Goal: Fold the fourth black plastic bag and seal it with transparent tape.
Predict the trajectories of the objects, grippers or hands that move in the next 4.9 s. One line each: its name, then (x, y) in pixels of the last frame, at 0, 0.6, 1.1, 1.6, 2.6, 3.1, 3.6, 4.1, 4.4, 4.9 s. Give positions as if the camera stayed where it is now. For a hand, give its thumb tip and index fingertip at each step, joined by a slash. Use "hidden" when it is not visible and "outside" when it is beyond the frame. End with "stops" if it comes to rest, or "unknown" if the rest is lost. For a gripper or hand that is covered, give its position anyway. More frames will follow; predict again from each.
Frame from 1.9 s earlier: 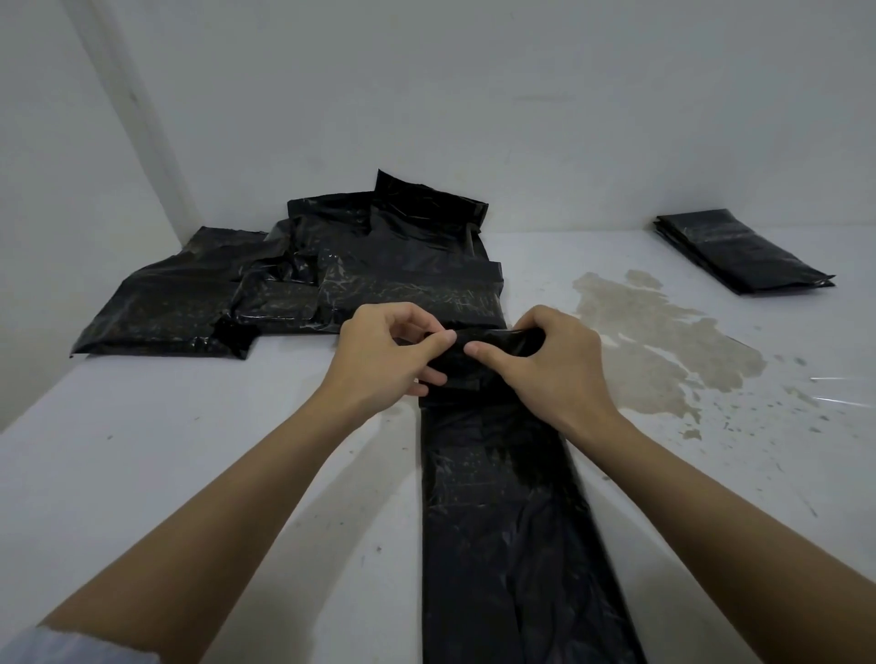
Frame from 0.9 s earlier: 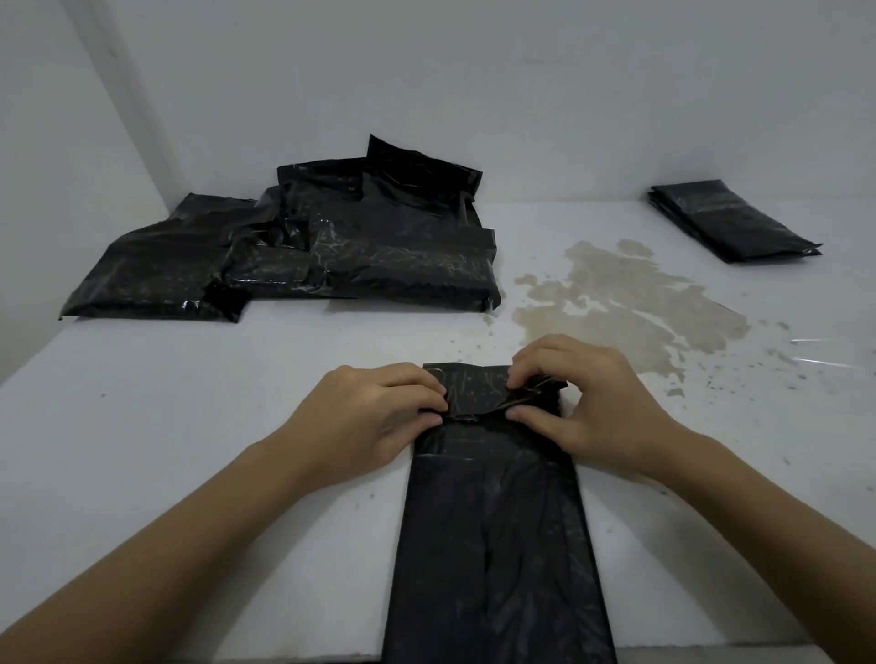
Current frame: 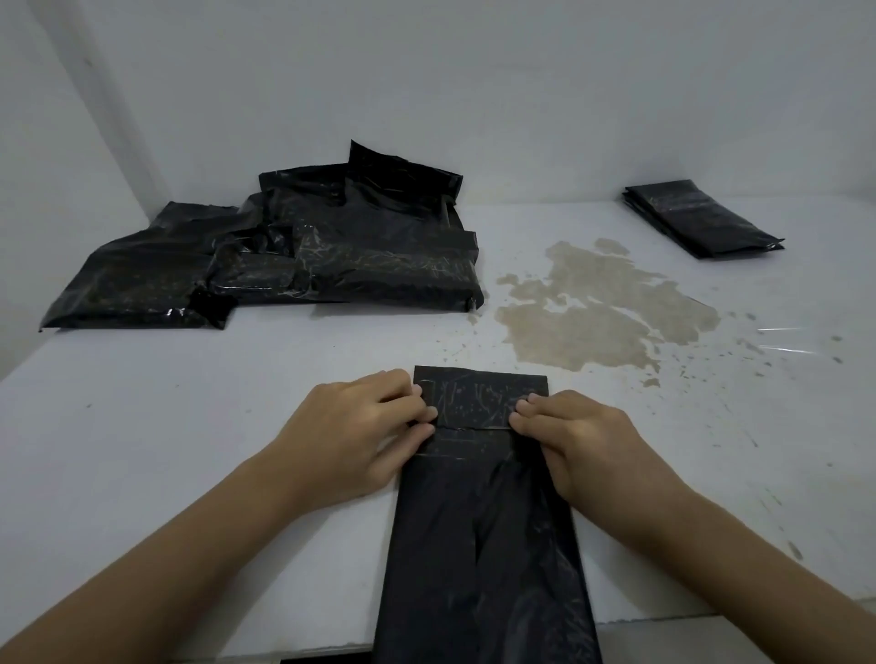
narrow black plastic bag: (485, 527) (486, 522) (490, 527) (493, 544) (491, 541) (508, 535) (665, 560) (810, 581) (828, 586) (832, 590)
left hand: (430, 418)/(424, 421) (463, 415)/(465, 410) (473, 457)/(469, 430) (464, 446)/(449, 453) (441, 401)/(457, 361) (588, 517)/(550, 384) (784, 565)/(667, 409) outside/(802, 426) outside/(824, 428) outside/(834, 427)
right hand: (547, 441)/(519, 429) (538, 433)/(518, 420) (513, 449)/(508, 422) (516, 456)/(515, 430) (514, 409)/(504, 363) (532, 401)/(509, 377) (748, 430)/(708, 407) outside outside outside

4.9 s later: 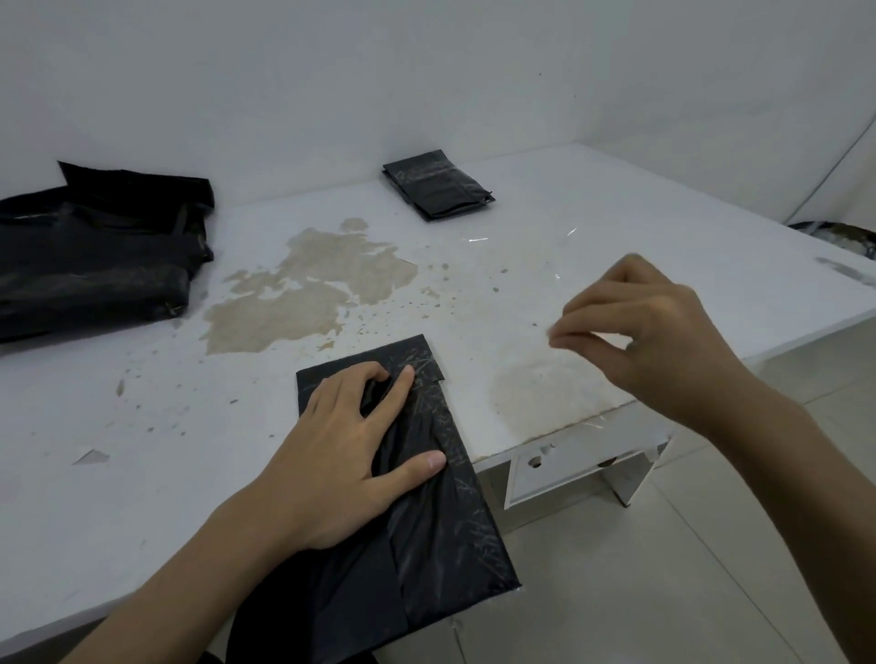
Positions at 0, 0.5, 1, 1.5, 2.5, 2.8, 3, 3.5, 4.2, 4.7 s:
narrow black plastic bag: (390, 486) (356, 492) (356, 499) (356, 499) (356, 499) (356, 499) (356, 499) (356, 499) (267, 482) (123, 464)
transparent tape strip: (550, 337) (521, 286) (558, 376) (583, 402) (591, 393) (581, 387) (576, 380) (506, 287) (305, 293) (129, 308)
left hand: (431, 458)/(413, 350) (388, 465)/(376, 356) (442, 350)/(421, 335) (580, 397)/(572, 392) (571, 385)/(561, 386) (557, 374)/(543, 374) (553, 365)/(542, 364) (474, 275)/(468, 217) (265, 480)/(273, 366) (114, 398)/(138, 348)
right hand: (553, 338)/(548, 337) (525, 279)/(520, 289) (574, 371)/(567, 375) (578, 407)/(605, 374) (629, 390)/(616, 387) (629, 390)/(617, 376) (559, 376)/(583, 335) (516, 284)/(518, 271) (316, 257)/(324, 256) (156, 303)/(148, 305)

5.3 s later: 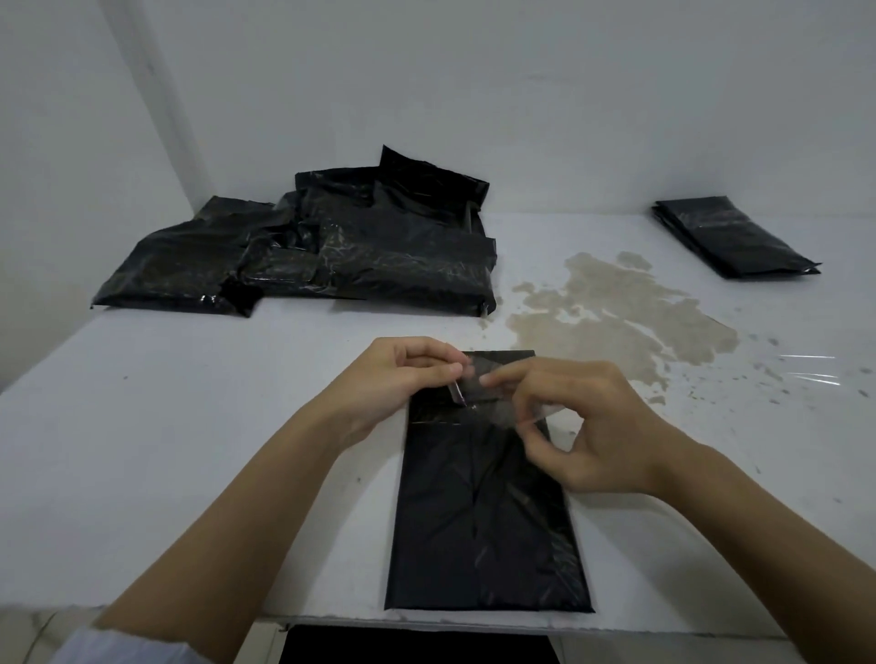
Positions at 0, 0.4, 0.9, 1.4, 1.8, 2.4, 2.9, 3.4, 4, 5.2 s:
transparent tape strip: (493, 397) (497, 374) (496, 362) (480, 373) (473, 382) (471, 387) (470, 391) (469, 392) (454, 392) (454, 392)
left hand: (458, 374)/(464, 368) (451, 358)/(462, 361) (445, 361)/(454, 349) (429, 352)/(424, 338) (421, 366)/(414, 347) (419, 378)/(415, 360) (414, 392)/(408, 337) (414, 401)/(417, 403) (412, 396)/(409, 385) (398, 371)/(393, 387)
right hand: (517, 418)/(523, 425) (562, 388)/(552, 388) (552, 354)/(574, 327) (528, 375)/(531, 374) (515, 382)/(529, 370) (510, 388)/(528, 368) (527, 373)/(545, 370) (524, 365)/(520, 379) (473, 350)/(520, 364) (500, 361)/(512, 392)

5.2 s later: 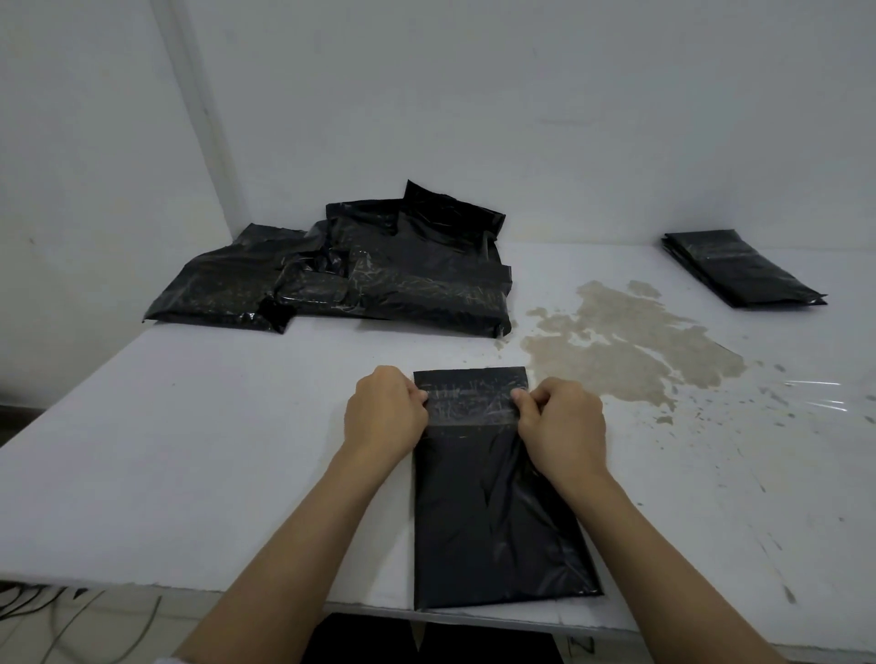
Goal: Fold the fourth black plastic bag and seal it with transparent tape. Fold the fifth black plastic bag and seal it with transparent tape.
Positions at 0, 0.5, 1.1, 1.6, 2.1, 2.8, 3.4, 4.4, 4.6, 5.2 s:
narrow black plastic bag: (490, 476) (490, 465) (496, 435) (541, 299) (730, 250) (744, 250) (744, 257) stops
wide black plastic bag: (427, 290) (427, 290) (427, 290) (427, 290) (427, 290) (427, 290) (427, 290) (445, 241) (449, 270) (448, 418)
transparent tape strip: (471, 407) (473, 381) (465, 357) (513, 251) (705, 225) (718, 228) hidden hidden hidden hidden
left hand: (419, 385)/(414, 400) (434, 370)/(448, 390) (415, 358)/(436, 380) (468, 265)/(491, 275) (637, 306)/(635, 289) (644, 314)/(644, 293) (447, 256)/(448, 252) (357, 234)/(339, 216) (356, 264)/(334, 239) (348, 333)/(371, 345)
right hand: (515, 378)/(525, 408) (527, 354)/(523, 389) (544, 348)/(533, 371) (508, 370)/(582, 278) (690, 274)/(751, 240) (696, 256)/(722, 234) (522, 310)/(519, 309) (533, 253)/(525, 249) (515, 260)/(515, 249) (535, 385)/(519, 390)

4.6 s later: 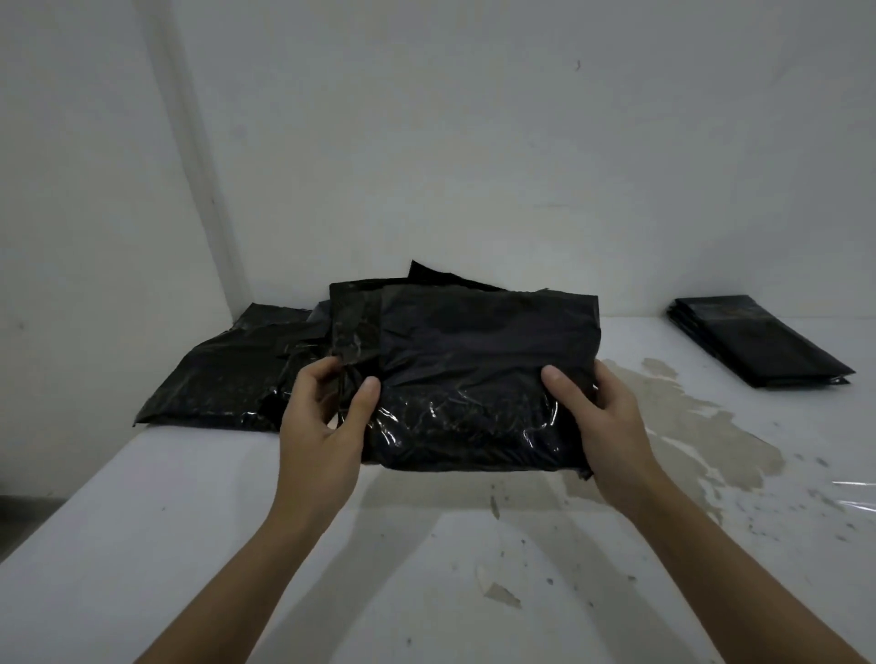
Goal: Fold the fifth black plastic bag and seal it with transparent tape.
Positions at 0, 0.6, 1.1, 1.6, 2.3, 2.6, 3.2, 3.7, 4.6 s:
wide black plastic bag: (472, 379) (483, 563) (489, 556) (490, 558) (490, 558) (490, 559) (475, 524) (472, 516) (478, 522)
left hand: (373, 378)/(349, 353) (364, 455)/(391, 469) (370, 452)/(393, 467) (365, 449)/(395, 461) (345, 448)/(373, 479) (349, 453)/(381, 470) (350, 431)/(351, 427) (358, 444)/(366, 447) (369, 467)/(374, 476)
right hand: (544, 370)/(540, 354) (592, 543)/(561, 523) (599, 444)/(583, 448) (598, 444)/(587, 453) (604, 442)/(582, 455) (604, 448)/(585, 465) (598, 446)/(598, 433) (586, 455)/(583, 443) (596, 470)/(593, 478)

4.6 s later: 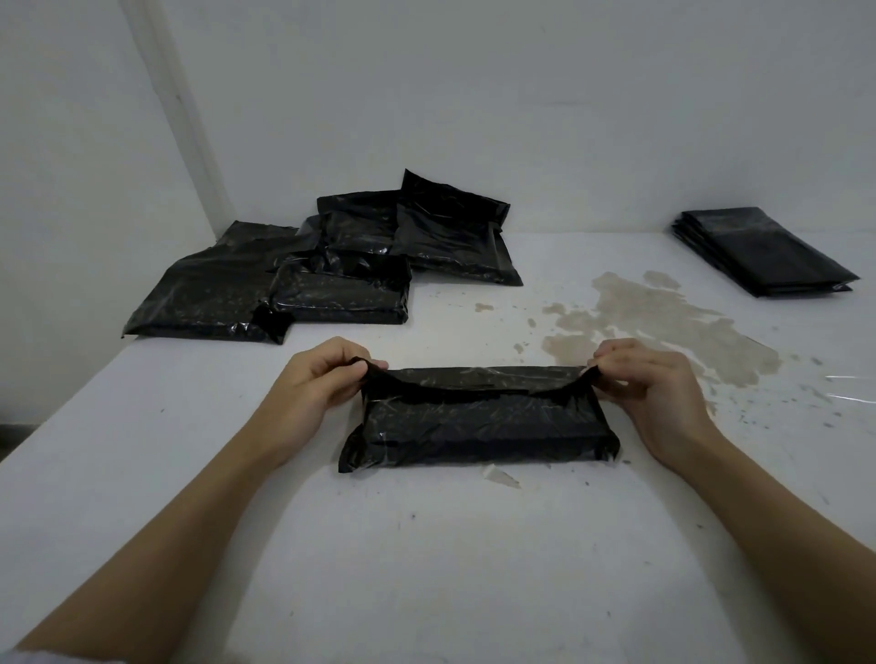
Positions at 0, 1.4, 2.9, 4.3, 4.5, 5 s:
wide black plastic bag: (479, 416) (475, 418) (487, 415) outside outside outside
left hand: (368, 367)/(374, 374) (357, 392)/(367, 396) (503, 427)/(467, 388) outside outside outside
right hand: (597, 367)/(595, 371) (612, 421)/(580, 394) (531, 432)/(522, 362) outside outside outside

